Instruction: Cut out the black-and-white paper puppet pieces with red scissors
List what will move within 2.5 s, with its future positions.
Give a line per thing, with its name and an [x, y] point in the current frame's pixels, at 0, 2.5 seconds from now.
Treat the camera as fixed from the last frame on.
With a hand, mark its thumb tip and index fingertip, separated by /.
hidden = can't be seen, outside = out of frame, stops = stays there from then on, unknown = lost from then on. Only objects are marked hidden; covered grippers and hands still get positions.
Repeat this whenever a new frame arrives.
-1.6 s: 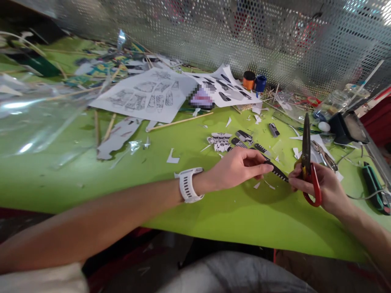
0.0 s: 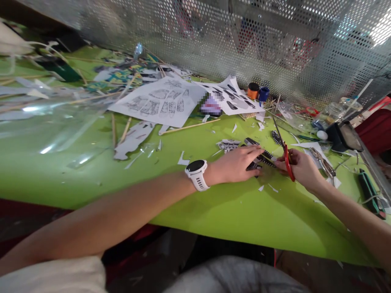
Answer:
red-handled scissors: [285, 153] [307, 171]
clear sheet with black-and-white puppet pieces: [254, 152] [262, 147]
left hand: [264, 172]/[266, 151] [269, 149]/[263, 153]
right hand: [271, 167]/[284, 159] [294, 179]/[295, 179]

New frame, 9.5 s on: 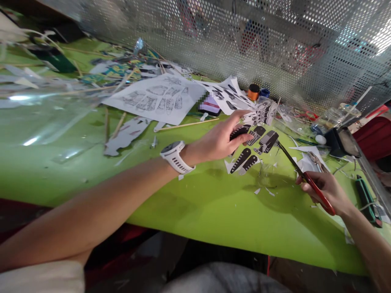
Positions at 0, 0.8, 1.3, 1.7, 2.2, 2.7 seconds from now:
clear sheet with black-and-white puppet pieces: [256, 137] [257, 140] [256, 137] [258, 139] [260, 143] [260, 147]
left hand: [254, 138]/[255, 116] [255, 142]/[260, 117] [252, 138]/[257, 117] [254, 140]/[259, 118] [256, 145]/[261, 121] [258, 147]/[259, 127]

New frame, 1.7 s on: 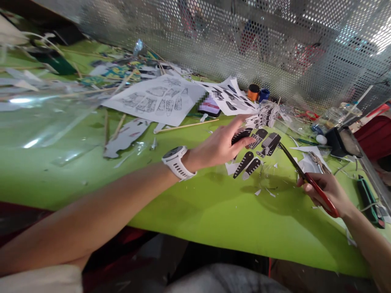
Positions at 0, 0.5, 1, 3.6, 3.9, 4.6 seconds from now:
red-handled scissors: [307, 177] [308, 178] [306, 179] hidden hidden [338, 161]
clear sheet with black-and-white puppet pieces: [258, 139] [260, 144] [260, 148] [256, 155] [255, 151] [288, 145]
left hand: [254, 140]/[259, 118] [257, 146]/[261, 121] [258, 148]/[260, 127] [256, 156]/[256, 137] [249, 159]/[254, 129] [257, 127]/[262, 138]

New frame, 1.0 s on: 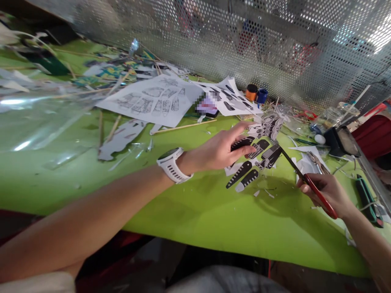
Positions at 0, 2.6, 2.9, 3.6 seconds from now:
red-handled scissors: [305, 179] hidden hidden [336, 161]
clear sheet with black-and-white puppet pieces: [258, 148] [255, 156] [254, 152] [287, 145]
left hand: [256, 148]/[258, 127] [255, 157]/[255, 137] [248, 159]/[252, 130] [255, 128]/[261, 138]

